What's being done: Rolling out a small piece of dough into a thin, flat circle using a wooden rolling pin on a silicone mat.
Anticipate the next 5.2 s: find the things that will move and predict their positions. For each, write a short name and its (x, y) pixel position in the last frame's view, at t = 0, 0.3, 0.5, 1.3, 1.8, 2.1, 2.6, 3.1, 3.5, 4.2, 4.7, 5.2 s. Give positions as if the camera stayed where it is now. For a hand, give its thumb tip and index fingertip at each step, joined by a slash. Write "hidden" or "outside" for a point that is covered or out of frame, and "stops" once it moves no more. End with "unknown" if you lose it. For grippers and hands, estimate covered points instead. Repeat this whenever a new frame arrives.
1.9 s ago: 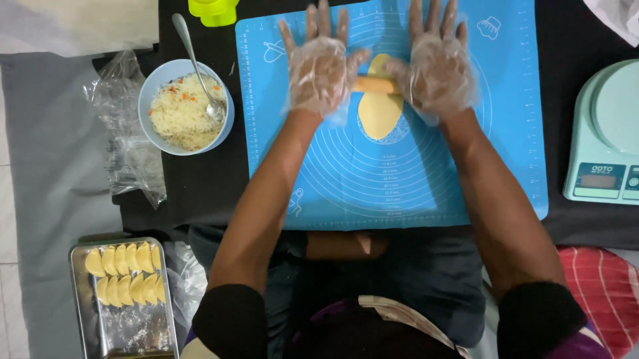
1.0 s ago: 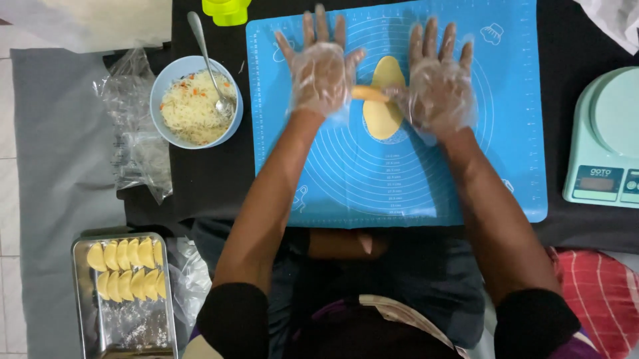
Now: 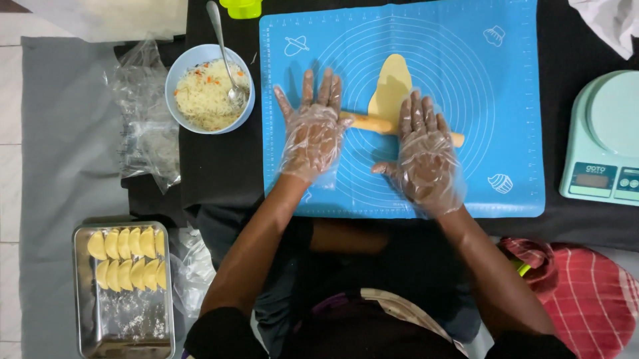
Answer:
wooden rolling pin: (382, 126) (384, 107) (384, 90) (380, 128) (388, 94) (388, 94) (388, 130) (392, 88) (391, 102) (393, 90) (399, 72) (401, 50)
flat piece of yellow dough: (390, 96) (391, 95) (391, 100) (391, 93) (391, 100) (390, 103) (391, 97) (391, 100) (391, 99) (392, 100) (389, 112) (390, 105)
left hand: (353, 116)/(338, 76) (366, 82)/(340, 38) (367, 41)/(342, 5) (354, 120)/(338, 75) (371, 51)/(350, 11) (374, 49)/(353, 8) (368, 129)/(350, 84) (378, 42)/(356, 1) (380, 74)/(356, 33) (384, 54)/(366, 16) (401, 32)/(386, 5) (403, 7)/outside
right hand: (368, 168)/(406, 100) (375, 128)/(414, 64) (383, 78)/(421, 20) (363, 175)/(400, 107) (396, 78)/(432, 19) (392, 73)/(427, 17) (383, 166)/(418, 91) (398, 55)/outside (395, 91)/(420, 27) (398, 67)/(430, 9) (410, 4)/outside (408, 6)/outside

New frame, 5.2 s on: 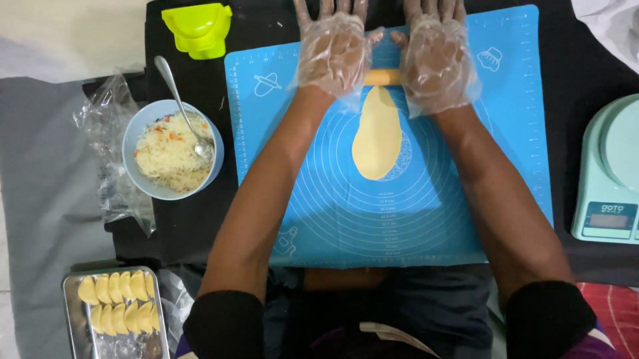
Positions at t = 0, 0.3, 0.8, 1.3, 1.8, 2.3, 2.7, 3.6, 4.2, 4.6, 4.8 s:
wooden rolling pin: (383, 77) (382, 85) (377, 139) (370, 167) (367, 182) (366, 193) (366, 213) (489, 160) stops
left hand: (382, 31)/outside (381, 46)/outside (360, 135)/(342, 84) (342, 183)/(335, 135) (337, 197)/(329, 152) (334, 209)/(326, 164) (341, 227)/(327, 182) (317, 157)/(337, 154) (341, 164)/(324, 97) (343, 153)/(334, 101) (339, 152)/(326, 95)
right hand: (387, 30)/outside (383, 48)/outside (366, 157)/(396, 93) (364, 207)/(392, 138) (361, 235)/(384, 166) (358, 244)/(378, 180) (374, 238)/(384, 200) (472, 170)/(502, 155) (372, 198)/(373, 175) (355, 192)/(354, 178) (355, 190)/(355, 181)

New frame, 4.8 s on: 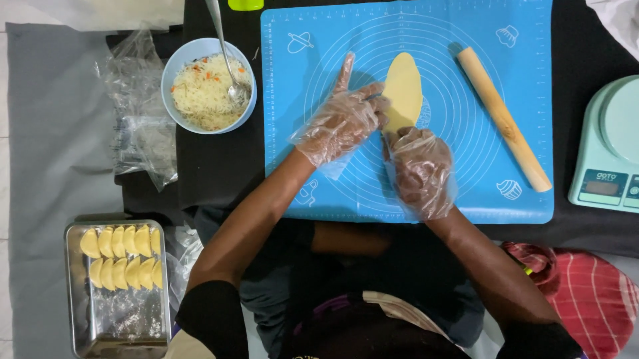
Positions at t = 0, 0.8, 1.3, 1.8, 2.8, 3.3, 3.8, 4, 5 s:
wooden rolling pin: (504, 120) (504, 120) (504, 120) (504, 120) (504, 120) (504, 120) (499, 117) (506, 119) (429, 126)
flat piece of yellow dough: (402, 97) (401, 95) (403, 90) (404, 73) (403, 137) (409, 127) stops
left hand: (364, 107)/(353, 57) (369, 103)/(351, 55) (356, 66)/(370, 57) (397, 90)/(399, 81) (385, 123)/(385, 114) (380, 136)/(387, 128) (342, 127)/(353, 113) (357, 118)/(356, 104) (409, 120)/(384, 77)
right hand: (371, 150)/(371, 142) (392, 129)/(396, 128) (397, 123)/(403, 121) (424, 90)/(423, 93) (431, 121)/(428, 118) (438, 109)/(439, 107) (482, 99)/(502, 85) (483, 109)/(499, 104) (418, 96)/(427, 56)

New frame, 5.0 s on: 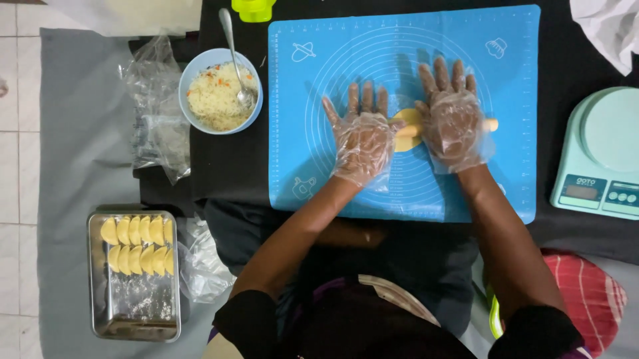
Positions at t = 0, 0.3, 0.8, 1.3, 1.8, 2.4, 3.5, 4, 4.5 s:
wooden rolling pin: (419, 130) (418, 105) (414, 111) (414, 122) (422, 91) (419, 120) (418, 114) (425, 83) (422, 112)
left hand: (404, 124)/(382, 84) (401, 82)/(375, 42) (393, 82)/(370, 44) (390, 97)/(364, 60) (401, 32)/outside (392, 98)/(370, 58) (392, 95)/(367, 54) (401, 29)/outside (387, 92)/(366, 53)
right hand: (414, 102)/(423, 64) (405, 70)/(421, 29) (410, 71)/(427, 34) (437, 93)/(455, 59) (461, 34)/(469, 1) (443, 101)/(462, 72) (434, 110)/(459, 77) (439, 54)/(464, 21) (415, 125)/(454, 82)

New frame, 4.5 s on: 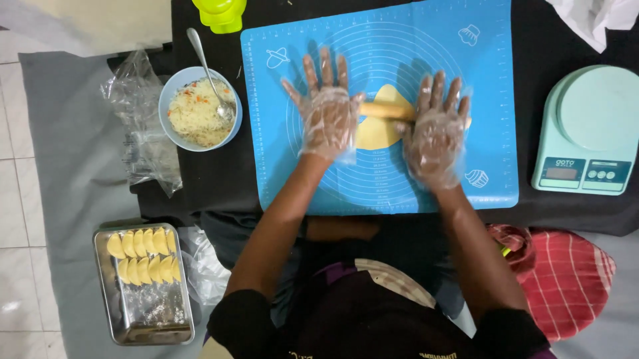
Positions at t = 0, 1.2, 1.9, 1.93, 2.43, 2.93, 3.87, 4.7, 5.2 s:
wooden rolling pin: (395, 113) (393, 119) (394, 103) (393, 107) (392, 136) (391, 148) (389, 152) (388, 121) (388, 157)
left hand: (364, 90)/(339, 53) (370, 105)/(345, 62) (374, 70)/(349, 32) (372, 77)/(349, 39) (360, 142)/(342, 103) (359, 167)/(341, 128) (346, 151)/(330, 149) (374, 108)/(348, 65) (377, 176)/(352, 130)
right hand: (392, 123)/(428, 75) (376, 137)/(411, 87) (392, 96)/(419, 40) (388, 105)/(418, 47) (384, 169)/(413, 107) (389, 185)/(406, 133) (414, 139)/(412, 148) (384, 98)/(401, 46) (392, 179)/(411, 121)

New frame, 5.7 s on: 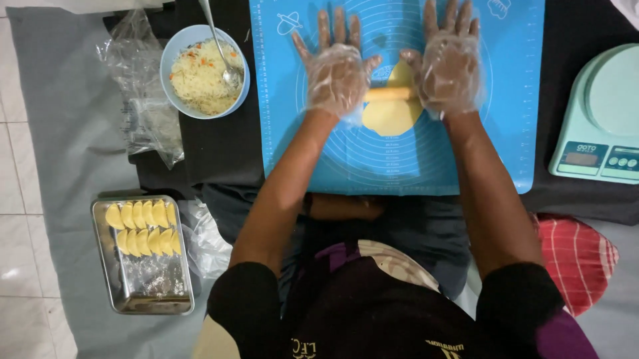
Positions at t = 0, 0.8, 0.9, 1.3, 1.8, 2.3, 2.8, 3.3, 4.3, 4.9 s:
wooden rolling pin: (398, 94) (395, 120) (395, 108) (395, 110) (394, 111) (392, 99) (394, 92) (394, 92) (407, 81) (406, 130)
left hand: (382, 57)/(354, 14) (319, 95)/(337, 58) (378, 71)/(349, 33) (377, 79)/(347, 36) (373, 83)/(344, 42) (372, 60)/(336, 18) (369, 44)/(334, 8) (378, 52)/(341, 10) (390, 28)/outside (395, 147)/(361, 87)
right hand: (401, 57)/outside (386, 119)/(428, 57) (389, 89)/(424, 28) (378, 98)/(419, 31) (375, 95)/(416, 34) (374, 76)/(414, 8) (383, 61)/outside (379, 77)/outside (407, 42)/outside (406, 151)/(441, 83)

